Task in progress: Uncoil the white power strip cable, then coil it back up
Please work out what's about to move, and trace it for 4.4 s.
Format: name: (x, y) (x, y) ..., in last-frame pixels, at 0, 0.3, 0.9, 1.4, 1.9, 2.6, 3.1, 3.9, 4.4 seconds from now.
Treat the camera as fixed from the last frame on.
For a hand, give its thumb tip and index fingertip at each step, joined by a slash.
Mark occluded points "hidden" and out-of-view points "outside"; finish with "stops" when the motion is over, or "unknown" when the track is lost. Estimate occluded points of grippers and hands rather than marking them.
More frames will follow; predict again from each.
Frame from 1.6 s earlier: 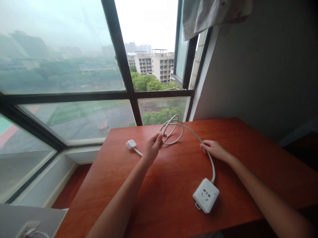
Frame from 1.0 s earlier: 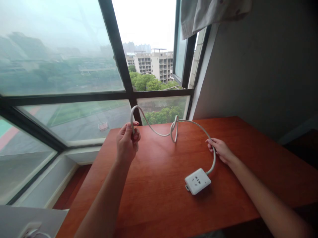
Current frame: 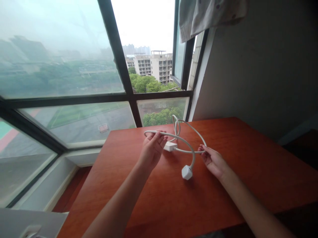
white power strip with cable: (174, 144) (174, 147) (174, 147) (173, 144) (173, 144) (173, 141) (173, 133) (172, 138) (172, 140)
left hand: (158, 131)/(159, 131) (167, 134)/(164, 134) (168, 138)/(164, 136) (177, 156)/(178, 155) (174, 166)/(175, 166) (175, 160)/(178, 160) (168, 137)/(175, 138) (167, 148)/(172, 147) (166, 151)/(172, 151)
right hand: (202, 147)/(204, 146) (201, 147)/(200, 145) (193, 152)/(196, 142) (199, 150)/(195, 145) (198, 150)/(195, 148) (199, 149)/(195, 148) (195, 148)/(191, 146) (182, 136)/(183, 133) (179, 133)/(177, 130)

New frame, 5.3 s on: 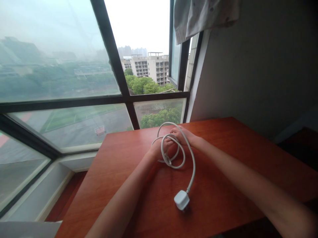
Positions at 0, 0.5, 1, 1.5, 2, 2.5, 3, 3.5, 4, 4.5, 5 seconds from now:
white power strip with cable: (173, 151) (173, 150) (172, 145) (169, 148) (171, 148) (175, 152) (177, 155) (176, 146) (187, 155) (187, 158) (190, 161)
left hand: (170, 146)/(175, 144) (166, 169)/(163, 173) (176, 164)/(175, 169) (138, 138)/(137, 138) (148, 137)/(146, 134) (161, 153)/(164, 151) (161, 149)/(163, 149) (123, 150)/(124, 150) (127, 138)/(132, 133) (164, 146)/(169, 145) (182, 158)/(188, 156)
right hand: (173, 140)/(172, 140) (176, 143)/(179, 142) (179, 144)/(178, 144) (183, 146)/(179, 148) (184, 148)/(181, 150) (183, 153)/(176, 155) (185, 155)/(181, 158) (211, 148)/(208, 147) (208, 139)/(205, 138) (187, 140)/(186, 141) (181, 143)/(182, 145)

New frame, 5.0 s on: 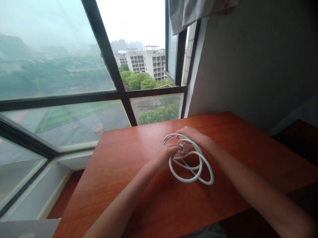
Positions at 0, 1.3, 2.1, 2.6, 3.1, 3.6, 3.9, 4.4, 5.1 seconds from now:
white power strip with cable: (187, 155) (188, 145) (188, 148) (186, 151) (185, 153) (183, 154) (181, 143) (177, 143) (175, 141)
left hand: (179, 153)/(185, 151) (176, 150)/(179, 151) (169, 148)/(172, 144) (167, 133)/(169, 135) (175, 148)/(178, 145) (146, 122)/(143, 122) (128, 129)/(124, 127) (121, 130)/(116, 128) (159, 144)/(163, 139)
right hand: (178, 138)/(179, 141) (184, 132)/(181, 132) (186, 129)/(183, 130) (186, 131)/(183, 131) (184, 134)/(180, 134) (185, 146)/(182, 148) (200, 137)/(197, 138) (209, 130)/(205, 133) (188, 135)/(189, 134)

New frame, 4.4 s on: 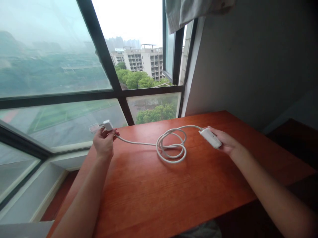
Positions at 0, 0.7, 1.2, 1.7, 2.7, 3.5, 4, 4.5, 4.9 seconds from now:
white power strip with cable: (174, 142) (172, 140) (170, 144) (167, 136) (166, 139) (167, 142) (170, 144) stops
left hand: (117, 130)/(112, 127) (156, 143)/(160, 138) (176, 141)/(173, 142) unknown
right hand: (206, 129)/(202, 132) (185, 135)/(186, 133) (177, 139)/(173, 137) (171, 126)/(172, 124) (167, 137)/(164, 128) (167, 140)/(162, 135) (174, 140)/(175, 135) (173, 135)/(175, 133) (184, 142)/(177, 136)

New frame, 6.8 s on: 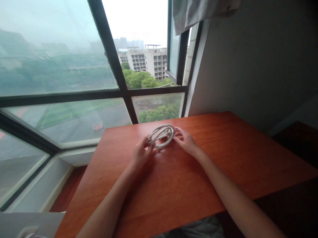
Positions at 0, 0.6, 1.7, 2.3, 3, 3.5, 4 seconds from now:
white power strip with cable: (161, 136) (161, 137) (145, 132) stops
left hand: (155, 146)/(154, 137) (152, 151)/(149, 137) (163, 148)/(166, 146) (171, 146)/(175, 143) (171, 149)/(176, 147) stops
right hand: (176, 138)/(174, 130) (184, 140)/(182, 134) (172, 140)/(168, 133) (174, 145)/(168, 138) (174, 146)/(168, 143) stops

